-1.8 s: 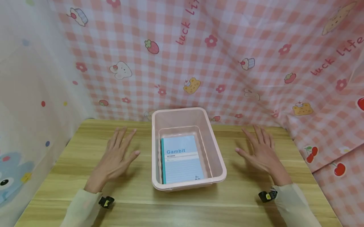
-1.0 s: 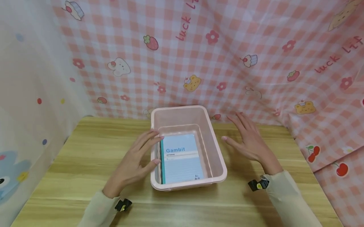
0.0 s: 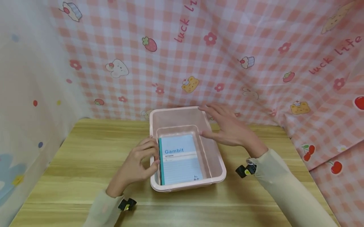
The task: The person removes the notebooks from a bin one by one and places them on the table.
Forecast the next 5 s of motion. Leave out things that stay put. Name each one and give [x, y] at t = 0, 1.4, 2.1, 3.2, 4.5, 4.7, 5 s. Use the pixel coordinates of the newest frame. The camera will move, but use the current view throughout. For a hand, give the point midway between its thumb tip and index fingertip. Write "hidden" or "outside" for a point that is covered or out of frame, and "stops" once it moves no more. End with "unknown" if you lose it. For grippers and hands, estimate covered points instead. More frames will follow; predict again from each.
light blue Gambit notebook: [180, 159] [180, 159] [180, 159] [180, 157] [182, 152] [183, 150] [182, 147]
right hand: [198, 120] [162, 132] [159, 139] [163, 142] [160, 135] [159, 131] [159, 125]

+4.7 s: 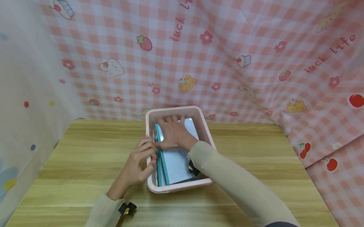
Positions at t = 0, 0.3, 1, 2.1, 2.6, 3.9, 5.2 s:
light blue Gambit notebook: [180, 150] [178, 147] [179, 137] [210, 117] [231, 119] [232, 144] [229, 146]
right hand: [156, 131] [155, 126] [157, 111] [186, 91] [207, 95] [210, 124] [210, 124]

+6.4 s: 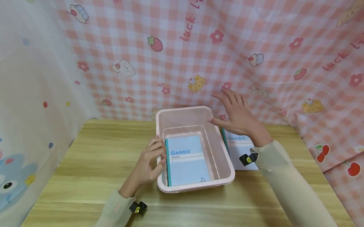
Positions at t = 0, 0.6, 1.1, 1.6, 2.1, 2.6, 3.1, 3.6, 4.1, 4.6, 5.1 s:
light blue Gambit notebook: [187, 160] [187, 160] [187, 160] [187, 160] [187, 160] [187, 160] [187, 159] [187, 159] [189, 156] [188, 152] [189, 147]
right hand: [210, 108] [186, 109] [172, 122] [170, 131] [168, 139] [165, 145] [166, 143] [166, 143] [167, 142] [165, 135] [164, 126]

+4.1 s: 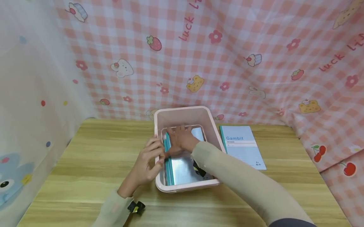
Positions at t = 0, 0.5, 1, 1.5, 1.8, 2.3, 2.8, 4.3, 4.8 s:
light blue Gambit notebook: [187, 156] [186, 152] [188, 146] [188, 140] [187, 138] [192, 127] [214, 119] [277, 134] [284, 141]
right hand: [165, 142] [163, 135] [162, 126] [163, 118] [162, 113] [164, 101] [186, 95] [249, 109] [257, 119]

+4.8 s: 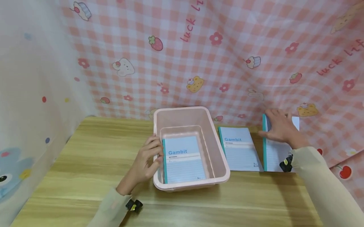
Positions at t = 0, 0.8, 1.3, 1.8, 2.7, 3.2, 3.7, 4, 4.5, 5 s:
light blue Gambit notebook: [282, 143] [277, 149] [275, 151] stops
right hand: [256, 121] [251, 129] [248, 131] [245, 130] [234, 128] [224, 123] [213, 113] [208, 106] [190, 102] [171, 118]

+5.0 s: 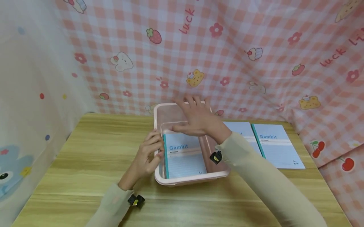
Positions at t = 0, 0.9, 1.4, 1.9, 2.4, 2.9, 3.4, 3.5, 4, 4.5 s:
light blue Gambit notebook: [185, 154] [185, 154] [185, 154] [185, 154] [185, 153] [188, 150] [186, 146] [186, 146] [186, 143] [188, 138]
right hand: [171, 113] [167, 129] [164, 136] [167, 141] [166, 137] [165, 135] [163, 130] [162, 129] [162, 123] [164, 118]

